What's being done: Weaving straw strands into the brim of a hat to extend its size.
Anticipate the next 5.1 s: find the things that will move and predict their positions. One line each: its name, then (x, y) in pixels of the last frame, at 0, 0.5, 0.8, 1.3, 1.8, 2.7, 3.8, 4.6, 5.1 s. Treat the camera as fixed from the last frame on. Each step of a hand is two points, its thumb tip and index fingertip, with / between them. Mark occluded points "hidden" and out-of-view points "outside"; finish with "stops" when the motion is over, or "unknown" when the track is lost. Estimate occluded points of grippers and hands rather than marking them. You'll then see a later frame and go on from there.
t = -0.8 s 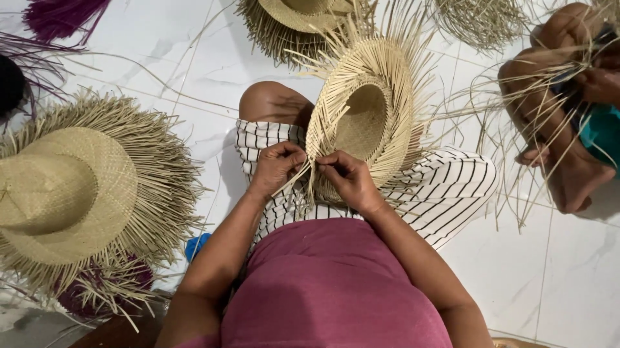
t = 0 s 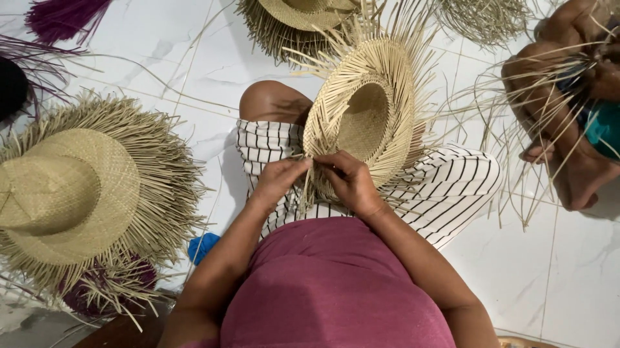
left hand: (304, 160)/(305, 170) (297, 178)/(305, 161) (307, 161)/(305, 172) (296, 154)/(297, 159) (294, 154)/(292, 152) (290, 150)/(287, 160) (296, 159)/(300, 155) (303, 164)/(308, 158) (302, 168)/(311, 163)
right hand: (325, 170)/(316, 159) (325, 170)/(316, 161) (322, 173)/(311, 163) (323, 176)/(303, 158) (337, 189)/(312, 170) (339, 189)/(314, 173) (328, 179)/(314, 166) (331, 178)/(317, 170) (335, 177)/(320, 175)

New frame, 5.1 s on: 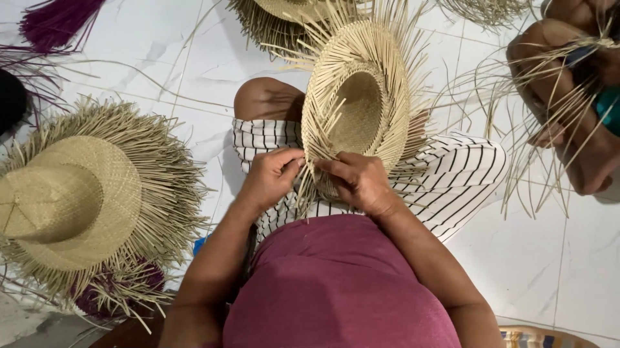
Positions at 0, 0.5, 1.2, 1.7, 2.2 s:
left hand: (299, 160)/(308, 154) (301, 173)/(307, 138) (300, 155)/(308, 150) (301, 188)/(309, 191) (305, 164)/(311, 160)

